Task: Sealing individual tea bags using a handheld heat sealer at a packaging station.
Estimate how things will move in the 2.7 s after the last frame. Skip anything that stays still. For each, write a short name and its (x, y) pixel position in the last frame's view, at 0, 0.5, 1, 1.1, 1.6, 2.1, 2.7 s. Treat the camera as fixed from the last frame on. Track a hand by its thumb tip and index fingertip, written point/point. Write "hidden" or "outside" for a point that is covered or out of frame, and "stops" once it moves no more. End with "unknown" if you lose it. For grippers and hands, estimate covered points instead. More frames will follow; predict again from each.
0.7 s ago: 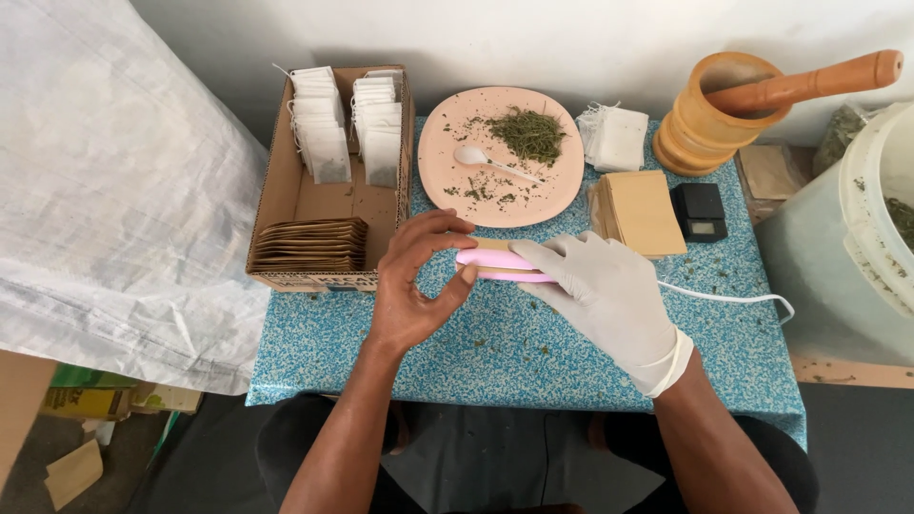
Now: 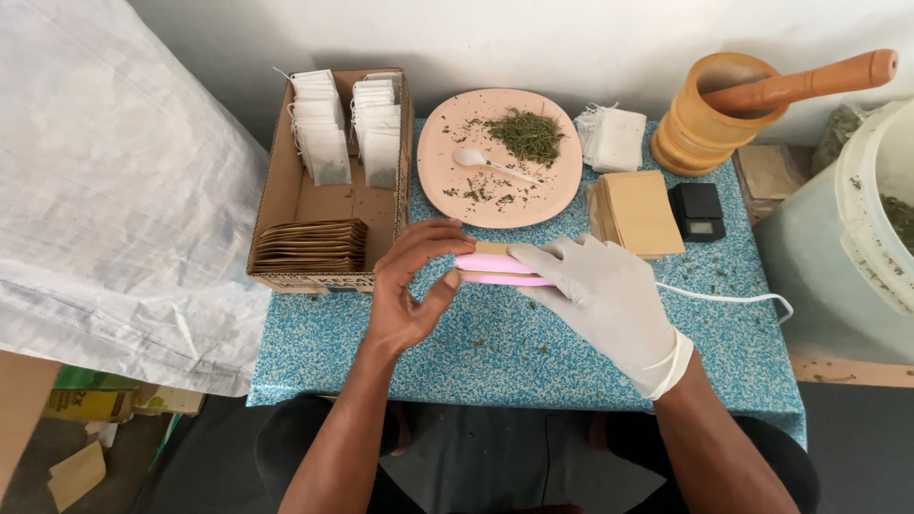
left hand: (457, 269)/(472, 249) (493, 298)/(484, 254) (497, 295)/(487, 245) (493, 292)/(483, 246) (493, 291)/(483, 254) (493, 288)/(484, 254) (495, 296)/(489, 256)

